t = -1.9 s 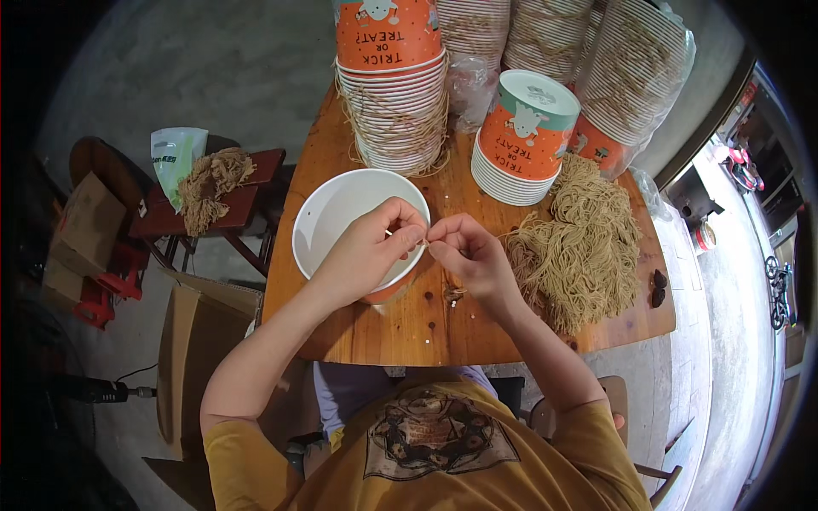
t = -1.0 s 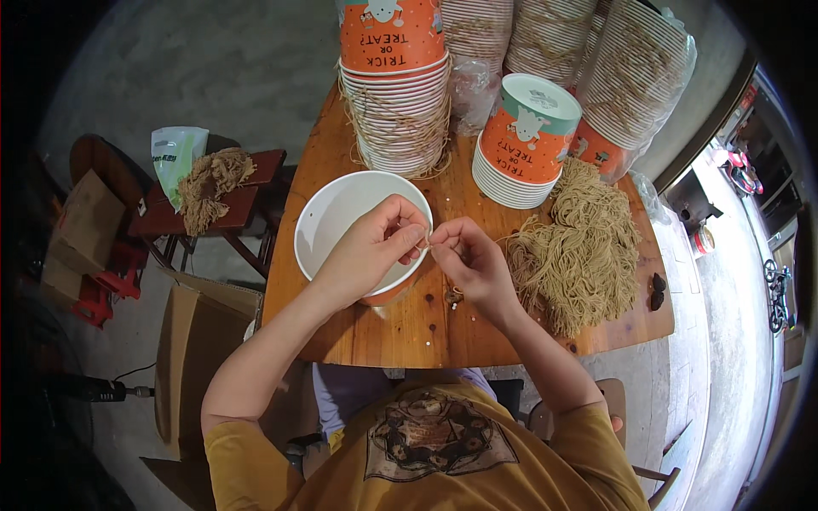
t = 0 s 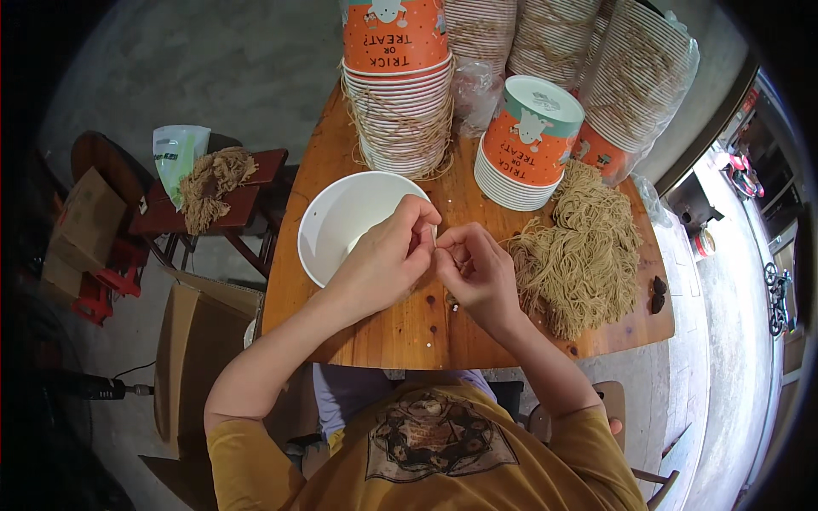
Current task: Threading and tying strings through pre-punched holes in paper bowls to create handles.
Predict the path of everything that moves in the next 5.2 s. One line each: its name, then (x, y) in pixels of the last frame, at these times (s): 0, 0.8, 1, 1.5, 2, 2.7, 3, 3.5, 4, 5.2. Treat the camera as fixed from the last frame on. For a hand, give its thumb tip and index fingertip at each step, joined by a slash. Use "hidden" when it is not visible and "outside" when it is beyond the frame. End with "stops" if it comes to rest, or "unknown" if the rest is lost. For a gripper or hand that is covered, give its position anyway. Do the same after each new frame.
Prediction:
left hand: (428, 240)/(427, 221) (429, 242)/(428, 224) (428, 241)/(428, 224) (427, 242)/(424, 226) (425, 243)/(421, 230) (425, 246)/(420, 234) stops
right hand: (442, 258)/(448, 244) (446, 247)/(448, 247) (441, 251)/(444, 248) (438, 260)/(449, 247) (442, 257)/(449, 252) (441, 258)/(449, 253) (447, 252)/(450, 248) (441, 260)/(451, 253) (455, 245)/(454, 247) (447, 258)/(454, 259)

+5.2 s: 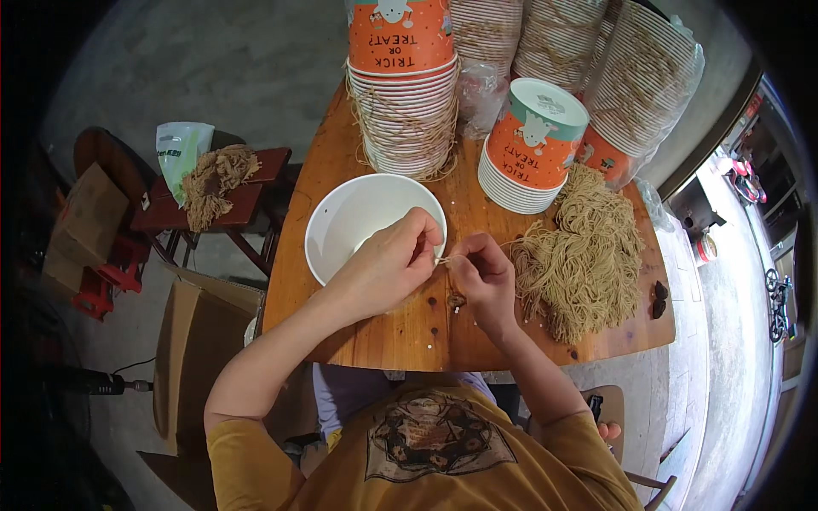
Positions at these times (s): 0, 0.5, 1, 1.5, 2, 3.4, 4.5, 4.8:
left hand: (429, 253)/(425, 241) (434, 250)/(426, 245) (427, 242)/(419, 238) (435, 249)/(426, 246) (438, 252)/(427, 250) stops

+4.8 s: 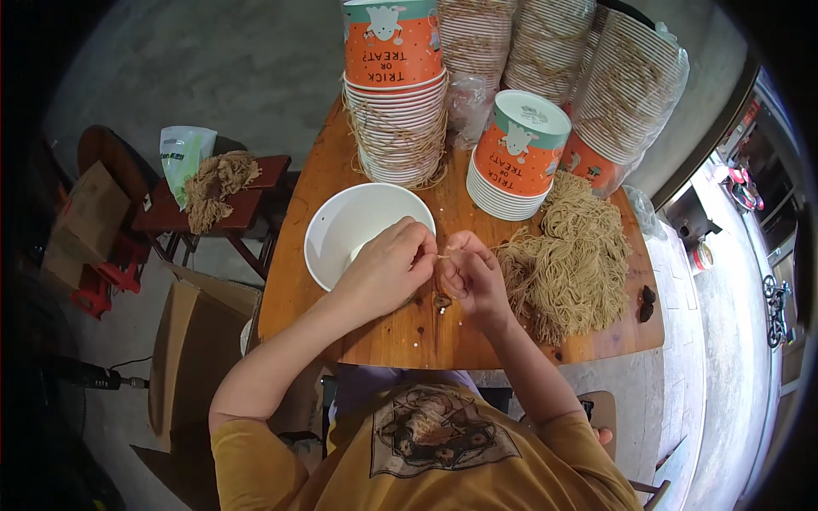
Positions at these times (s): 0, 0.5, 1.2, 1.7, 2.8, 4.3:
orange paper bowl with white interior: (368, 247) (373, 244) (371, 241) (376, 240) (384, 238) (386, 239)
single tan twine string: (442, 255) (444, 258) (434, 233) (448, 229) (454, 244) (451, 246)
left hand: (428, 257)/(423, 251) (429, 239)/(427, 242) (431, 231)/(428, 213) (426, 240)/(432, 233) (449, 235)/(452, 243) (438, 262)/(446, 238)
right hand: (455, 250)/(453, 252) (461, 251)/(460, 240) (444, 238)/(448, 229) (466, 224)/(469, 222) (456, 259)/(463, 250) (462, 247)/(459, 245)

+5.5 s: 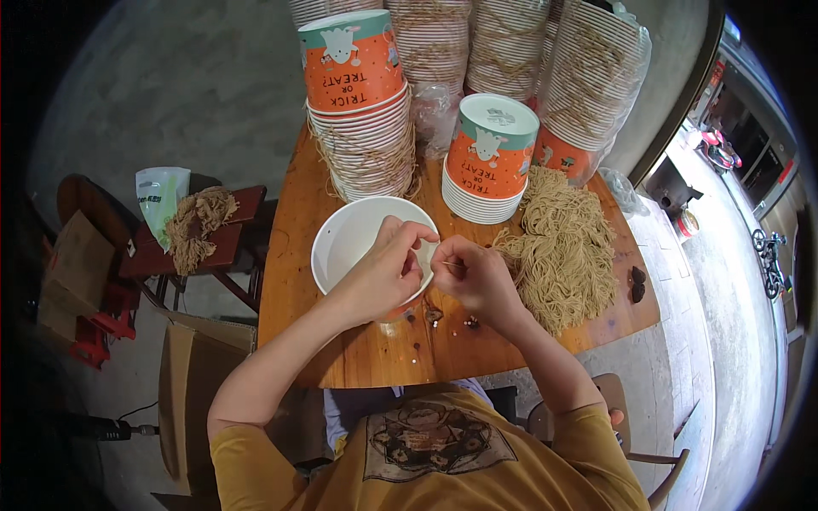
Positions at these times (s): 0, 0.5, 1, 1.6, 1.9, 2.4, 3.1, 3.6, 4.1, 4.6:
left hand: (418, 270)/(433, 238) (418, 272)/(419, 262) (418, 266)/(415, 262) (429, 269)/(431, 249) (429, 266)/(430, 248) (428, 261)/(427, 250) (432, 265)/(431, 251) (431, 262)/(433, 254) (422, 257)/(423, 251) (416, 254)/(418, 254)
right hand: (437, 275)/(444, 267) (437, 276)/(444, 268) (437, 275)/(444, 268) (441, 268)/(447, 267) (441, 267)/(444, 266) (441, 269)/(445, 262) (443, 263)/(444, 258) (451, 256)/(450, 253) (454, 270)/(454, 266) (446, 272)/(448, 260)

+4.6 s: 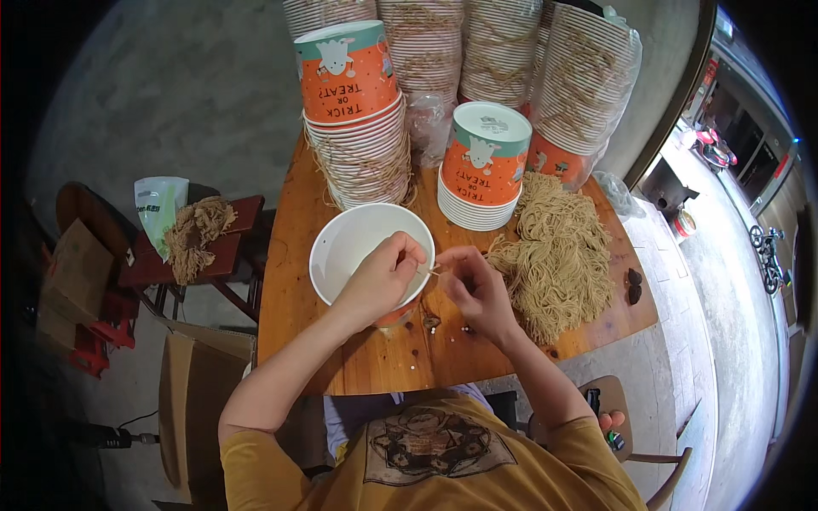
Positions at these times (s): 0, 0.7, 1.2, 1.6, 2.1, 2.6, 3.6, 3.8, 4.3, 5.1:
single tan twine string: (431, 271) (429, 273) (416, 278) (416, 280) (416, 284) (423, 223) (376, 244) (375, 241) (372, 241) (356, 237)
left hand: (413, 262)/(416, 262) (411, 259)/(410, 250) (398, 303)/(382, 293) (419, 291)/(415, 278) (354, 307)/(370, 297) (321, 237)/(327, 241) (398, 288)/(401, 268) (398, 288)/(403, 264) (395, 289)/(402, 261) (408, 258)/(403, 266)
right hand: (443, 279)/(445, 267) (444, 279)/(448, 272) (446, 257)/(438, 251) (422, 281)/(412, 278) (458, 256)/(438, 256) (551, 210)/(537, 208) (425, 287)/(424, 285) (424, 288)/(424, 288) (420, 286)/(422, 284) (415, 274)/(410, 270)

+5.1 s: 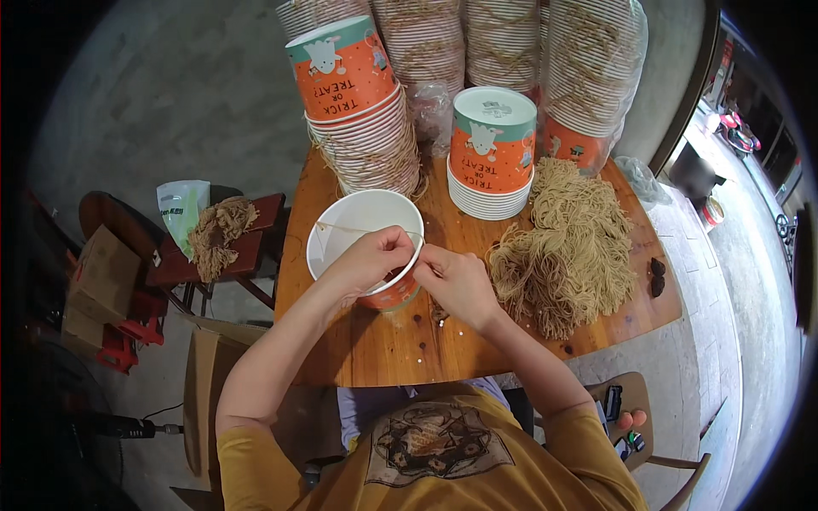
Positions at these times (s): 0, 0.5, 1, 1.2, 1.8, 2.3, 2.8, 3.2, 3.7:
orange paper bowl with white interior: (366, 247) (367, 248) (367, 254) (369, 257) (379, 257) (382, 259) stops
left hand: (413, 250)/(409, 258) (417, 250)/(414, 255) (413, 236)/(413, 240) (422, 246)/(423, 251) (435, 258)/(437, 262) (428, 256)/(436, 257) (431, 268)/(437, 258) (432, 282)/(435, 260) (434, 274)/(429, 237)
right hand: (420, 266)/(415, 262) (422, 265)/(422, 261) (433, 260)/(435, 258) (420, 242)/(423, 241) (448, 259)/(446, 250) (432, 272)/(443, 268) (456, 260)/(456, 256) (453, 259)/(451, 250) (444, 269)/(448, 263)

